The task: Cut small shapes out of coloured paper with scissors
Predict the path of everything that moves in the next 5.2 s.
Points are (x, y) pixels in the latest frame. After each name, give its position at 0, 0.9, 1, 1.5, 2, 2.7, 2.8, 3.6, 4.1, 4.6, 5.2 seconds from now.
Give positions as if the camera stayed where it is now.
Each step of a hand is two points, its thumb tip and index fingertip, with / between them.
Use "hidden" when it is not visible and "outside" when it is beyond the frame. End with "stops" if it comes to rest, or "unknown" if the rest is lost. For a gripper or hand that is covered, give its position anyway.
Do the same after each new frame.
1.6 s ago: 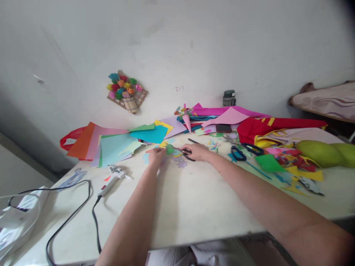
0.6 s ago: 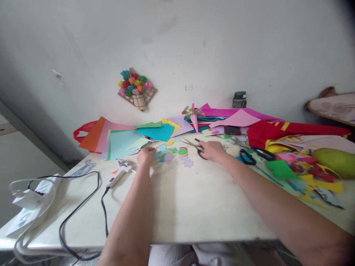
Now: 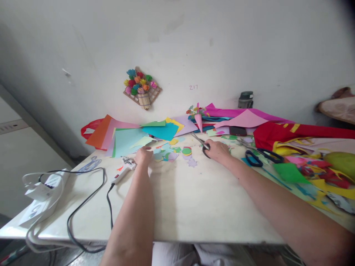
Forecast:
small turquoise paper piece: (165, 154) (165, 154) (165, 154) (165, 154) (161, 155) (157, 142) (158, 141) (177, 143) (189, 148) (191, 148) (184, 145)
left hand: (153, 152)/(151, 149) (159, 157)/(154, 148) (156, 157)/(152, 148) (162, 159)/(159, 158) (159, 156)/(157, 154) (156, 144)/(154, 142) (156, 142)/(154, 141) (175, 143)/(172, 139) (184, 148)/(183, 140) (191, 148)/(190, 148) (187, 145)/(184, 148)
right hand: (204, 149)/(205, 144) (204, 150)/(204, 145) (204, 150)/(204, 145) (204, 150)/(203, 145) (203, 150)/(203, 146) (202, 151)/(202, 147) (202, 151)/(202, 147) (198, 148)/(200, 145) (195, 148)/(195, 142) (195, 149)/(196, 141) (192, 150)/(194, 151)

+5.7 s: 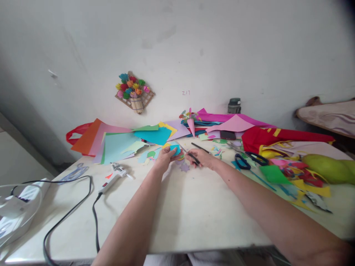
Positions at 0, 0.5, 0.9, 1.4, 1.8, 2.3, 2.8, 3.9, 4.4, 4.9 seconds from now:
black-handled scissors: (189, 154) (190, 155) (189, 155) (190, 155) (189, 155) (190, 155) (192, 152) (197, 147) (193, 147) (194, 148)
small turquoise paper piece: (175, 150) (176, 151) (176, 151) (176, 151) (176, 151) (176, 151) (178, 148) (181, 150) (185, 150) (168, 142)
left hand: (179, 148)/(178, 150) (179, 150)/(180, 150) (178, 150)/(180, 150) (179, 150)/(180, 150) (178, 150)/(179, 150) (178, 150)/(178, 150) (177, 150)/(176, 150) (181, 153)/(179, 152) (187, 155)/(181, 156) (170, 144)/(165, 147)
right hand: (185, 157)/(186, 158) (184, 157)/(189, 160) (184, 157)/(188, 161) (183, 157)/(188, 160) (183, 158)/(188, 160) (184, 158)/(188, 160) (187, 155)/(193, 157) (190, 152)/(193, 150) (190, 155)/(189, 147) (188, 152)/(192, 154)

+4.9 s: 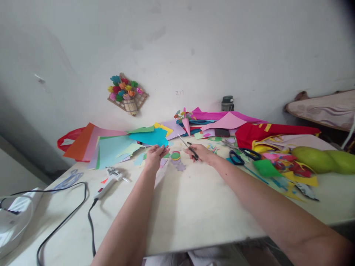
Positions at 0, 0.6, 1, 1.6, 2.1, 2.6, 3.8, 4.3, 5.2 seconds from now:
small turquoise paper piece: (163, 143) (167, 145) (168, 145) (170, 146) (173, 147) (173, 147) (172, 147) (174, 146) (181, 153)
left hand: (166, 145)/(160, 148) (170, 148)/(168, 148) (171, 148)/(169, 148) (172, 148)/(170, 150) (175, 149)/(173, 150) (175, 149)/(174, 149) (174, 149)/(173, 149) (174, 149)/(172, 151) (181, 156)/(178, 156)
right hand: (184, 151)/(188, 153) (182, 155)/(186, 158) (182, 154)/(187, 158) (182, 153)/(188, 157) (181, 153)/(185, 158) (181, 154)/(185, 158) (179, 154)/(186, 158) (181, 154)/(188, 156) (184, 153)/(185, 146)

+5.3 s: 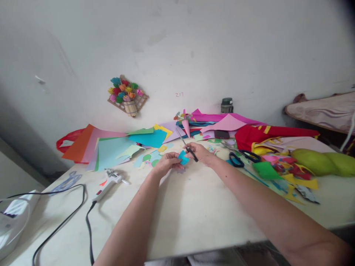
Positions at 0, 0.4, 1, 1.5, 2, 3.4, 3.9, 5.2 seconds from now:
black-handled scissors: (187, 148) (188, 146) (186, 152) (185, 155) (185, 155) (185, 155) (185, 155) (189, 153)
small turquoise paper piece: (183, 157) (181, 154) (170, 148) (172, 149) (172, 149) (171, 150) (171, 150) (174, 150)
left hand: (183, 160)/(181, 159) (180, 154)/(177, 155) (170, 149)/(168, 152) (172, 149)/(168, 153) (172, 150)/(168, 153) (171, 150)/(167, 153) (171, 150)/(168, 153) (174, 150)/(172, 151)
right hand: (185, 157)/(184, 149) (183, 154)/(184, 146) (182, 154)/(185, 158) (179, 156)/(184, 160) (179, 156)/(183, 160) (177, 159)/(183, 159) (179, 159)/(183, 160) (183, 157)/(189, 158)

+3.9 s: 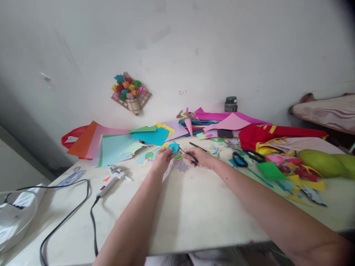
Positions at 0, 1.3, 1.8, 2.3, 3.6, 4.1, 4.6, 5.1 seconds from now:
black-handled scissors: (187, 154) (192, 151) (199, 146) (195, 144) (186, 154) (186, 153) (186, 154) (191, 150)
small turquoise paper piece: (174, 148) (177, 148) (184, 147) (187, 151) (174, 150) stops
left hand: (173, 147)/(170, 151) (176, 148)/(175, 149) (183, 147)/(182, 147) (187, 152)/(184, 155) (177, 149)/(174, 151) (177, 149)/(174, 151) (178, 149)/(175, 150) (180, 150)/(177, 151)
right hand: (181, 157)/(186, 158) (186, 155)/(191, 156) (192, 150)/(196, 147) (191, 150)/(191, 144) (181, 156)/(186, 159) (181, 157)/(185, 159) (181, 158)/(186, 159) (184, 154)/(188, 153)

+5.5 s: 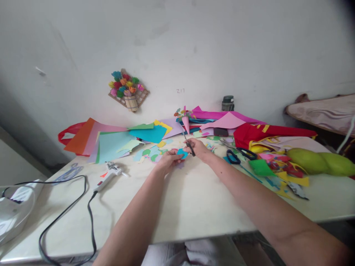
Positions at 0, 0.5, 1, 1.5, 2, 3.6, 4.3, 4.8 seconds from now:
black-handled scissors: (189, 143) (186, 146) (184, 149) (183, 149) (183, 150) (190, 145) (189, 146) (187, 149)
small turquoise paper piece: (183, 154) (177, 149) (172, 147) (172, 148) (172, 148) (168, 148) (173, 152) (173, 152)
left hand: (184, 155)/(180, 156) (180, 149)/(177, 151) (175, 148)/(175, 147) (174, 148)/(175, 147) (174, 148)/(174, 147) (167, 148)/(165, 151) (164, 150)/(164, 147) (136, 153)/(135, 150)
right hand: (183, 150)/(184, 144) (181, 151)/(182, 145) (180, 152)/(184, 155) (180, 152)/(185, 157) (179, 153)/(185, 157) (184, 150)/(189, 150) stops

